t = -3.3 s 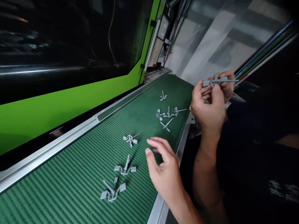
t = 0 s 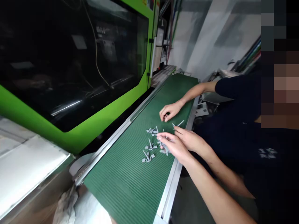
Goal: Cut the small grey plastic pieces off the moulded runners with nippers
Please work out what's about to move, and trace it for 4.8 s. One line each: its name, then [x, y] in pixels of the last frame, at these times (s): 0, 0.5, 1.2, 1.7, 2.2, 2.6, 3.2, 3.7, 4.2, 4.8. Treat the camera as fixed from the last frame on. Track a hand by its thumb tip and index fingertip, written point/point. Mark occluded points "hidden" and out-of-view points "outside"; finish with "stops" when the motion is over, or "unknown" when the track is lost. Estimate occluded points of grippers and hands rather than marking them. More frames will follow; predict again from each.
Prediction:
bunch of grey plastic runners: [162, 143] [152, 154] stops
grey plastic runner: hidden hidden [160, 157] [160, 159] [156, 163] [154, 166] [154, 166] [153, 166] [153, 173] [153, 177]
right hand: [159, 137]/[157, 136] [163, 163]/[157, 149] [167, 158]/[168, 140] [167, 157]/[162, 143] [171, 157]/[167, 154] [172, 154]/[170, 152] [174, 158]/[169, 154] [176, 158]/[173, 153] [172, 162]/[172, 151] [172, 164]/[171, 153]

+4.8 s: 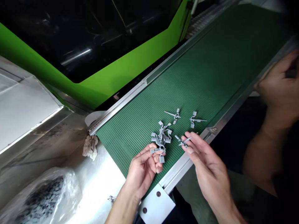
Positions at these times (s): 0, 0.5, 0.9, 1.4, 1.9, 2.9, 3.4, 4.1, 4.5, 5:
bunch of grey plastic runners: [162, 134] [162, 134] [162, 134] [162, 134] [163, 133] [204, 89] [168, 121] [162, 125] [139, 154] outside
grey plastic runner: [160, 152] [156, 151] [156, 151] [157, 150] [154, 150] hidden hidden hidden hidden hidden
grey plastic runner: [183, 142] [176, 137] [177, 137] hidden hidden hidden hidden hidden hidden hidden
left hand: [156, 151]/[156, 149] [151, 149]/[151, 150] [152, 155]/[152, 151] [153, 155]/[154, 151] [150, 154]/[149, 148] unknown
right hand: [189, 149]/[191, 134] [177, 152]/[174, 137] [171, 145]/[166, 138] [180, 136]/[176, 129] [173, 142]/[166, 135] [259, 54]/[257, 47] [186, 93]/[188, 85] [162, 122]/[163, 117] [144, 155]/[142, 145] outside

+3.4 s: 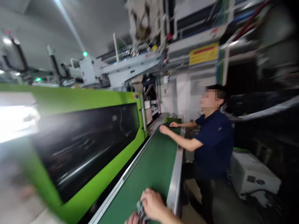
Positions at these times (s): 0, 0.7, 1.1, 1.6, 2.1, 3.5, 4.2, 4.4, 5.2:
bunch of grey plastic runners: [141, 210] [142, 222] outside hidden hidden hidden hidden hidden hidden
left hand: [148, 210]/[147, 203] outside/[142, 215] outside unknown
right hand: [146, 182]/[146, 176] [143, 217]/[143, 212] outside unknown

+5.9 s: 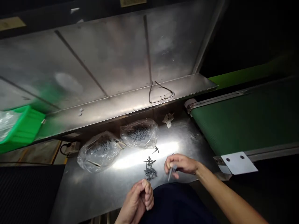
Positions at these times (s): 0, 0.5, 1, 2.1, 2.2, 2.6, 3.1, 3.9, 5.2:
grey plastic runner: [172, 170] [165, 165] [159, 161] [145, 189] [146, 189] [161, 158] [153, 175] [144, 198] [156, 166]
grey plastic runner: [156, 149] [158, 151] [159, 157] [165, 184] [166, 185] [164, 153] [165, 163] [153, 189] [158, 158]
left hand: [149, 179]/[149, 193] [134, 183]/[142, 177] [139, 192]/[146, 185] [146, 195]/[149, 209] [148, 195]/[148, 210] [154, 215]/outside [138, 195]/[140, 203] [142, 191]/[144, 200] [142, 193]/[142, 187]
right hand: [166, 167]/[166, 171] [157, 154]/[158, 150] [157, 161]/[158, 159] [155, 184]/[148, 184] [155, 185]/[149, 184] [165, 163]/[160, 162] [162, 164]/[156, 169] [147, 198]/[148, 196] [159, 159]/[155, 164]

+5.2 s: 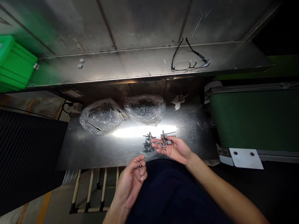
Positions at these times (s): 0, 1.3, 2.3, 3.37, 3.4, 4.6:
grey plastic runner: [166, 135] [165, 127] stops
grey plastic runner: hidden [152, 138] [150, 161] [149, 162] [148, 162] [163, 149]
left hand: [142, 162]/[143, 157] [138, 164]/[139, 157] [149, 172]/[150, 175] [146, 171]/[145, 177] [146, 170]/[146, 177] [133, 159]/[132, 174]
right hand: [164, 136]/[160, 140] [152, 138]/[152, 136] [154, 168]/[148, 168] [153, 170]/[150, 159] [153, 169]/[150, 159] [162, 146]/[163, 146]

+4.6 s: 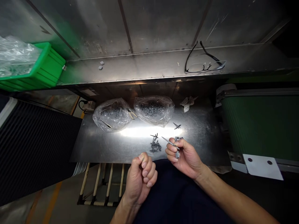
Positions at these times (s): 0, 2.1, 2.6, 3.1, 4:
grey plastic runner: [174, 147] hidden hidden [154, 168] [162, 133]

